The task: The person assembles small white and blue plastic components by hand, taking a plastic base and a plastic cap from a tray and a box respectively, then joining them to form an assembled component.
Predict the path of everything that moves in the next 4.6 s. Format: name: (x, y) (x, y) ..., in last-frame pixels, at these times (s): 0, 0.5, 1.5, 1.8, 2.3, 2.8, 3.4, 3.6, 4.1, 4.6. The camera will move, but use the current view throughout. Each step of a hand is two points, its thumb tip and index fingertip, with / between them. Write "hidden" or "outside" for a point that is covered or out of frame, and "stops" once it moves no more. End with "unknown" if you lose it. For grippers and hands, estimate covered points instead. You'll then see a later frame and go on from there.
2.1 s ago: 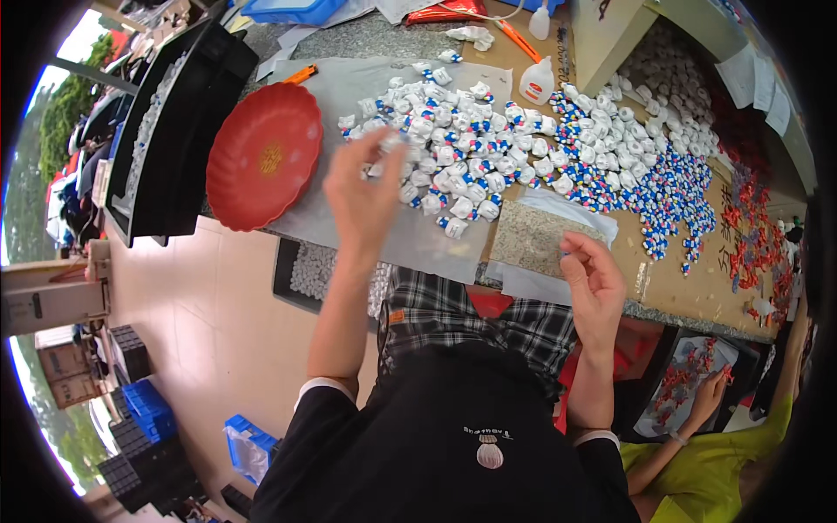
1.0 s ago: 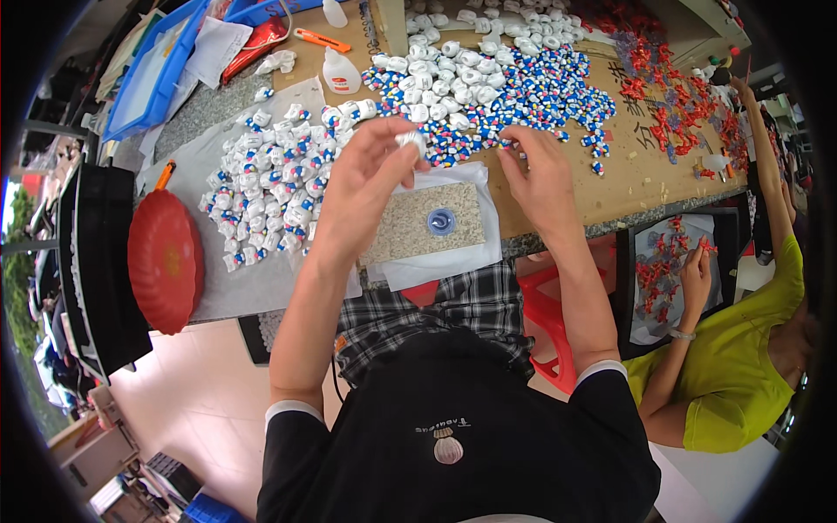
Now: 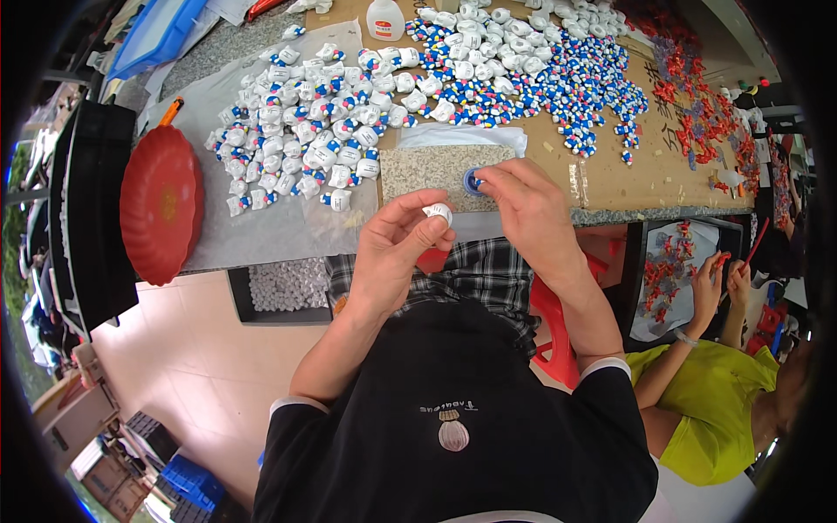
white plastic figurine head: (438, 213) (460, 211) (211, 135) hidden hidden hidden hidden hidden hidden hidden
blue plastic figurine body: (476, 182) (491, 203) (223, 128) hidden hidden hidden hidden hidden hidden hidden
white plastic figurine head: hidden hidden hidden hidden hidden (417, 200) (466, 215) (463, 222) (448, 213) (461, 220)
blue plastic figurine body: hidden hidden hidden hidden hidden (538, 125) (484, 203) (487, 202) (487, 186) (478, 216)
left hand: (438, 221)/(442, 195) (458, 219)/(461, 196) (217, 137)/(208, 132) (289, 89)/(279, 75) (510, 65)/(508, 43) (411, 196)/(418, 181) (467, 223)/(476, 208) (471, 226)/(476, 213) (448, 223)/(448, 192) (465, 229)/(454, 202)
right hand: (490, 187)/(484, 171) (506, 204)/(494, 192) (518, 164)/(515, 148) (541, 116)/(543, 102) (543, 125)/(541, 105) (537, 134)/(533, 114) (487, 219)/(483, 196) (496, 206)/(490, 191) (495, 194)/(489, 177) (479, 222)/(473, 206)

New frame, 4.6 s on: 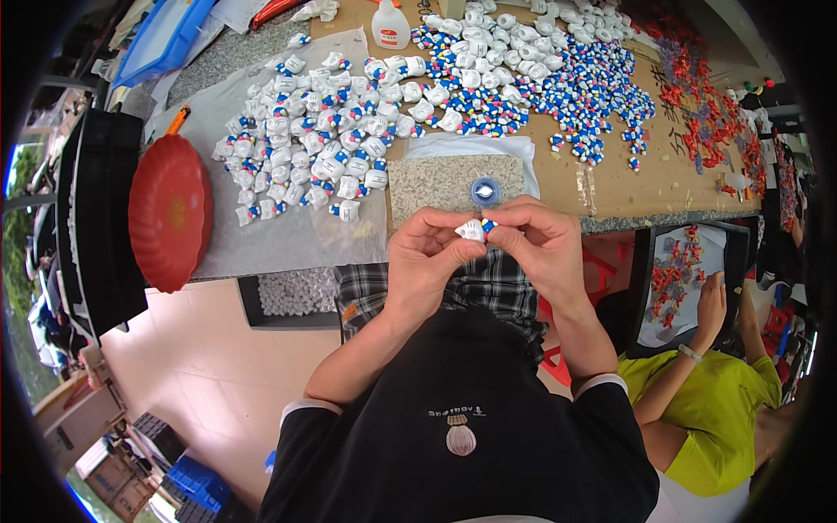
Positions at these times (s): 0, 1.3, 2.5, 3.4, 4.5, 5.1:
white plastic figurine head: hidden hidden (436, 231) (460, 221) (235, 131) hidden
blue plastic figurine body: hidden (556, 148) (551, 179) (497, 210) hidden hidden
left hand: (475, 240)/(464, 214) (499, 80)/(506, 70) (416, 226)/(437, 215) (449, 225)/(457, 205) (246, 129)/(226, 124) (514, 110)/(520, 100)
right hand: (489, 233)/(483, 218) (558, 156)/(559, 139) (555, 186)/(552, 170) (507, 211)/(497, 197) (539, 149)/(540, 133) (546, 136)/(543, 122)

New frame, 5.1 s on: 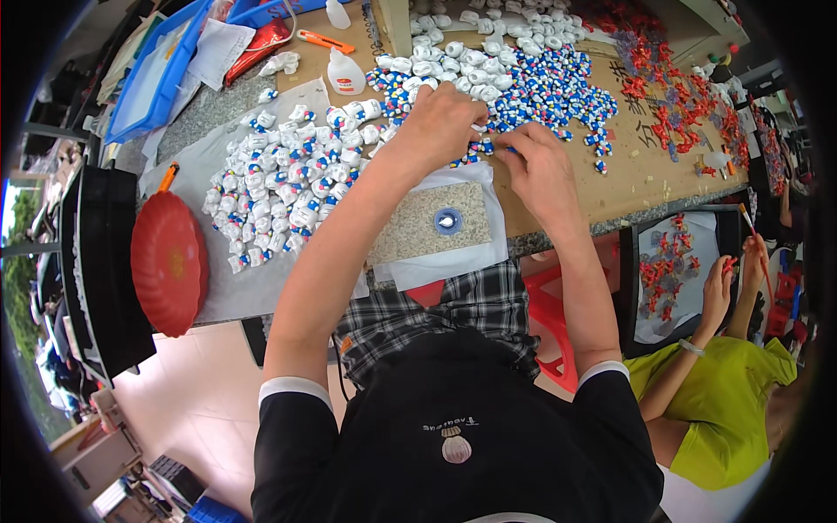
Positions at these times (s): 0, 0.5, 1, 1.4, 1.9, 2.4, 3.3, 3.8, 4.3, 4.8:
white plastic figurine head: hidden (431, 138) (401, 244) (431, 245) (378, 231) hidden hidden hidden hidden hidden
blue plastic figurine body: hidden (494, 169) (447, 222) (444, 240) (398, 228) hidden hidden hidden hidden hidden
white plastic figurine head: hidden hidden hidden hidden hidden hidden (418, 120) (435, 224) (437, 225) (228, 171)
blue plastic figurine body: hidden hidden hidden hidden hidden hidden (447, 222) (453, 220) (452, 223) (240, 166)
left hand: (473, 135)/(477, 125) (429, 147)/(447, 129) (394, 253)/(399, 227) (437, 259)/(430, 230) (388, 243)/(378, 219) (249, 160)/(228, 153) (420, 136)/(415, 114) (438, 240)/(433, 208) (445, 239)/(437, 214) (243, 172)/(226, 164)
right hand: (506, 155)/(501, 142) (499, 178)/(497, 163) (458, 230)/(453, 221) (450, 243)/(443, 231) (442, 223)/(435, 210) (507, 152)/(504, 138) (453, 233)/(451, 221) (463, 221)/(453, 207) (454, 230)/(449, 215) (500, 147)/(495, 132)

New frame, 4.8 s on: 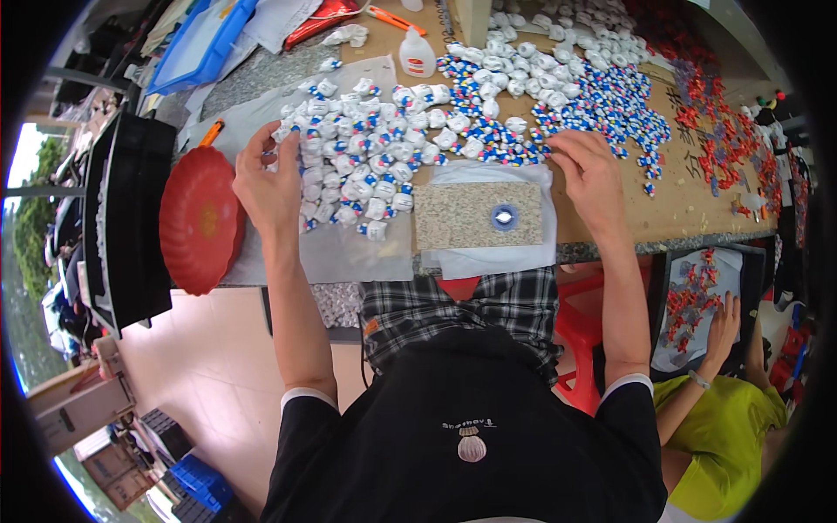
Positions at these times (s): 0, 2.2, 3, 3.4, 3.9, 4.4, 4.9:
white plastic figurine head: hidden hidden hidden hidden (455, 167) (484, 219) (504, 234)
blue plastic figurine body: hidden hidden (546, 144) (525, 174) (496, 217) (511, 215) (515, 235)
left hand: (296, 136)/(279, 126) (494, 233)/(491, 208) (431, 110)/(428, 95) (513, 116)/(497, 100) (460, 175)/(460, 150) (471, 218)/(486, 200) (497, 230)/(513, 214)
right hand: (559, 152)/(555, 137) (506, 230)/(502, 207) (547, 153)/(548, 146) (566, 178)/(556, 163) (514, 231)/(504, 216) (522, 227)/(516, 203) (530, 246)/(517, 233)

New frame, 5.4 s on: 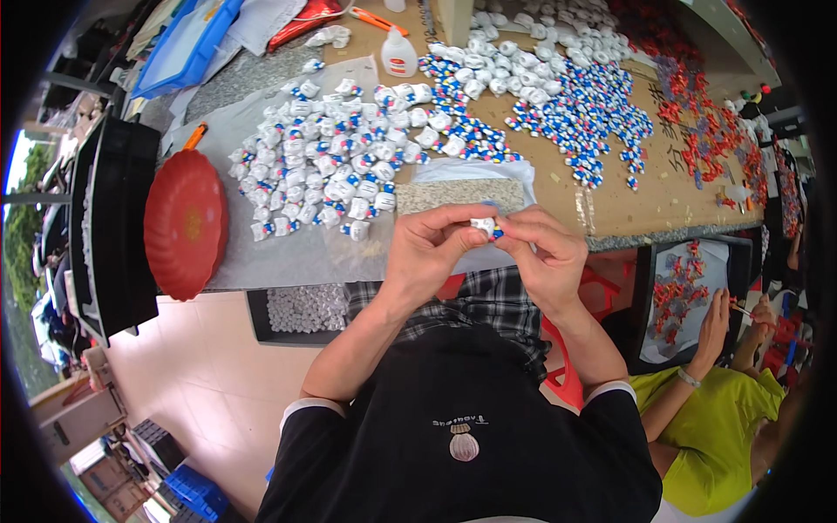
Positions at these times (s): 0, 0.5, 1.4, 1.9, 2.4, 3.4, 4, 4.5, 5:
white plastic figurine head: (483, 226) (406, 185) hidden hidden hidden hidden hidden hidden hidden
blue plastic figurine body: (497, 231) (425, 189) hidden hidden hidden hidden hidden hidden hidden
white plastic figurine head: hidden hidden hidden (462, 114) (466, 147) (471, 217) (398, 168) hidden hidden
blue plastic figurine body: hidden hidden hidden (523, 123) (503, 194) (490, 215) (417, 166) hidden hidden
left hand: (481, 231)/(492, 208) (404, 194)/(402, 169) (478, 94)/(470, 83) (472, 127)/(471, 102) (484, 199)/(496, 189) (479, 232)/(472, 206) (411, 182)/(396, 158) (461, 92)/(449, 80) (504, 116)/(493, 100)
right hand: (499, 237)/(499, 221) (471, 206)/(466, 187) (551, 107)/(551, 100) (529, 135)/(526, 118) (513, 202)/(506, 182) (503, 215)/(493, 203) (505, 174)/(500, 159) (522, 158)/(524, 147) (547, 171)/(541, 162)

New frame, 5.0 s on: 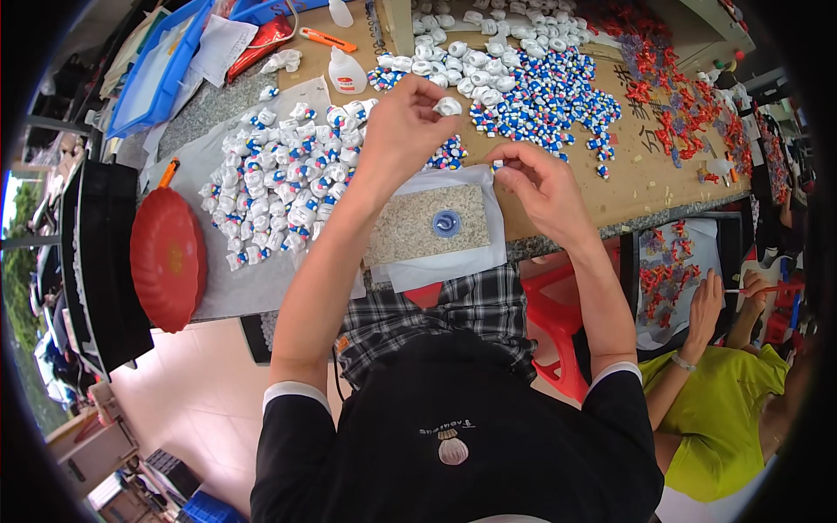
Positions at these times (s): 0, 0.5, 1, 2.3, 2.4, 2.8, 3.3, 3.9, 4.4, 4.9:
white plastic figurine head: (447, 107) (424, 233) (419, 231) (422, 224) (406, 211) (238, 158) hidden hidden hidden hidden
blue plastic figurine body: (498, 165) (461, 223) (458, 218) (437, 222) (423, 207) (250, 152) hidden hidden hidden hidden
white plastic figurine head: hidden hidden hidden hidden hidden hidden hidden (403, 144) (399, 222) (430, 244)
blue plastic figurine body: hidden hidden hidden hidden hidden hidden (510, 142) (448, 218) (453, 222) (443, 243)
left hand: (452, 120)/(440, 105) (431, 240)/(435, 217) (427, 244)/(423, 214) (433, 237)/(426, 211) (411, 220)/(403, 196) (248, 159)/(231, 153) (453, 85)/(439, 75) (387, 130)/(405, 124) (395, 234)/(395, 205) (430, 257)/(429, 228)
right hand: (503, 171)/(496, 162) (472, 222)/(462, 209) (468, 220)/(462, 205) (443, 226)/(437, 209) (441, 203)/(432, 185) (456, 147)/(457, 133) (510, 148)/(503, 133) (463, 220)/(457, 208) (463, 228)/(456, 216) (447, 246)/(441, 234)

